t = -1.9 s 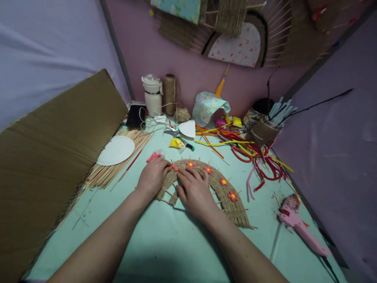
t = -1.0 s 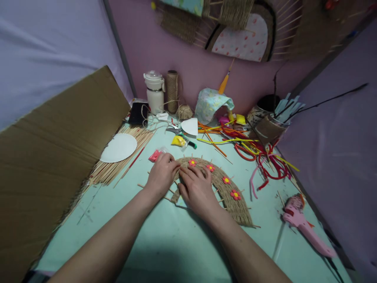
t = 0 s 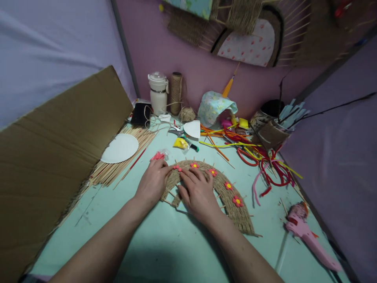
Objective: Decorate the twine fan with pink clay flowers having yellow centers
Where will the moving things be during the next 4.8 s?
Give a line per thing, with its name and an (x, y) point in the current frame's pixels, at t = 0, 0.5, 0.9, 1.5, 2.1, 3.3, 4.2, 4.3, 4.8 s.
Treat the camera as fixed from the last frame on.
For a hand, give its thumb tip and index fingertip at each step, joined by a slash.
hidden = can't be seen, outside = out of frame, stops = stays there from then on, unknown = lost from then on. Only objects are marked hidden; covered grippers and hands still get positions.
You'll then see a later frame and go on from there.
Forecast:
plastic bag of pink clay: (159, 156) (159, 156) (159, 156) (159, 156) (159, 156) (158, 158) (186, 176) (179, 170) (176, 167)
left hand: (171, 169)/(174, 168) (172, 175)/(176, 165) (177, 185)/(175, 167) (179, 181)/(175, 167) (176, 180)/(173, 165) (163, 161)/(155, 158) (188, 184)/(189, 171) (183, 174)/(181, 163) (175, 168)/(183, 169)
right hand: (179, 184)/(178, 173) (179, 184)/(178, 173) (180, 184)/(179, 174) (181, 184)/(179, 173) (183, 181)/(180, 170) (188, 182)/(185, 171) (192, 179)/(190, 180) (195, 178)/(193, 179) (177, 191)/(176, 192)

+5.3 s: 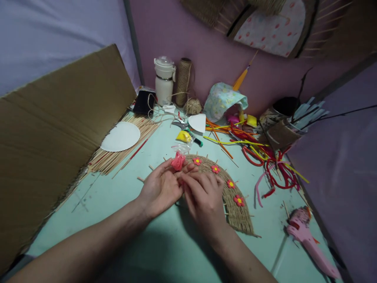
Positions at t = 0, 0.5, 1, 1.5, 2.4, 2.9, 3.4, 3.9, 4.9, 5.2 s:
plastic bag of pink clay: (178, 160) (171, 155) (192, 172) (189, 169) (187, 168) (195, 174) (190, 181) (189, 175) (187, 173) (185, 174)
left hand: (174, 160)/(185, 162) (168, 155)/(173, 158) (192, 177)/(196, 168) (191, 173)/(192, 164) (190, 175)/(191, 161) (193, 178)/(197, 168) (190, 175)/(191, 181) (189, 171)/(192, 178) (188, 169)/(188, 179) (187, 169)/(188, 177)
right hand: (186, 184)/(181, 176) (185, 186)/(186, 173) (207, 178)/(209, 169) (210, 178)/(198, 167) (201, 177)/(196, 174) (206, 181)/(201, 183) (196, 184)/(192, 188) (196, 179)/(191, 186) (192, 181)/(188, 177) (188, 183)/(184, 176)

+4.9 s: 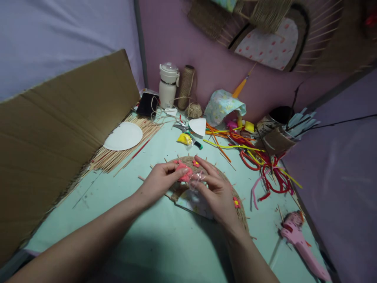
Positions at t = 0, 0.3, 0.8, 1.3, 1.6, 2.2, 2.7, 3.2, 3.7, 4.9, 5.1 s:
plastic bag of pink clay: (187, 173) (185, 173) (185, 175) (152, 143) (154, 147) stops
small piece of pink clay: hidden hidden hidden (206, 170) (206, 171) (193, 183) (205, 177) (200, 172) (195, 167) hidden hidden
left hand: (189, 169)/(188, 179) (188, 169)/(188, 177) (188, 169)/(187, 178) (151, 138)/(153, 143) (156, 140)/(155, 135) (186, 154)/(201, 161) (205, 180)/(208, 171) (199, 185)/(209, 179) (196, 167)/(190, 165) (174, 144)/(170, 148) (173, 148)/(176, 147)
right hand: (192, 180)/(188, 176) (189, 182)/(185, 175) (188, 183)/(187, 186) (204, 171)/(204, 174) (204, 172)/(205, 174) (195, 186)/(193, 182) (207, 177)/(202, 176) (207, 178)/(204, 180) (212, 179)/(206, 174) (210, 180)/(207, 179) (210, 180)/(207, 179)

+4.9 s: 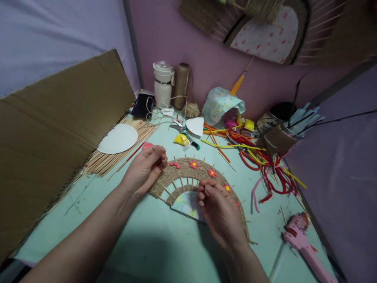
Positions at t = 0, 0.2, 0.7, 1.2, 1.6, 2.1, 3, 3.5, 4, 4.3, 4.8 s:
left hand: (166, 146)/(163, 151) (167, 151)/(170, 149) (166, 155)/(171, 148) (170, 157)/(173, 142) (168, 152)/(177, 146) (155, 151)/(178, 144) (143, 149)/(180, 147) (151, 150)/(186, 150) (147, 151)/(181, 148) (148, 151)/(181, 148) (158, 156)/(187, 155)
right hand: (205, 184)/(202, 183) (205, 184)/(202, 183) (204, 185)/(201, 183) (196, 192)/(191, 187) (177, 188)/(172, 175) (160, 197)/(173, 163) (155, 208)/(165, 172) (154, 209)/(167, 170) (149, 216)/(158, 177) (150, 217)/(158, 177) (162, 203)/(171, 167)

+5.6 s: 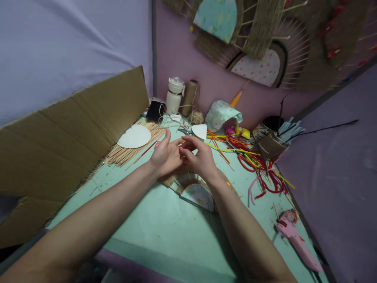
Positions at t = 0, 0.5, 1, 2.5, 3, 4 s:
left hand: (169, 128)/(192, 135) (181, 154)/(184, 151) (183, 163)/(183, 164) (188, 190)/(184, 164) (190, 187)/(183, 165) unknown
right hand: (184, 147)/(181, 138) (189, 161)/(186, 153) (187, 162)/(184, 152) (206, 178)/(204, 169) stops

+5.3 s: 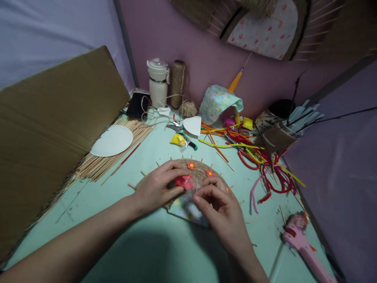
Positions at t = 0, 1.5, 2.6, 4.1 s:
plastic bag of pink clay: (186, 182) (192, 187) (189, 192) (151, 141)
left hand: (184, 186)/(191, 175) (189, 186)/(191, 184) (188, 190)/(192, 190) (172, 162)/(178, 157)
right hand: (196, 193)/(194, 197) (199, 189)/(194, 183) (193, 193)/(190, 197) (202, 188)/(196, 180)

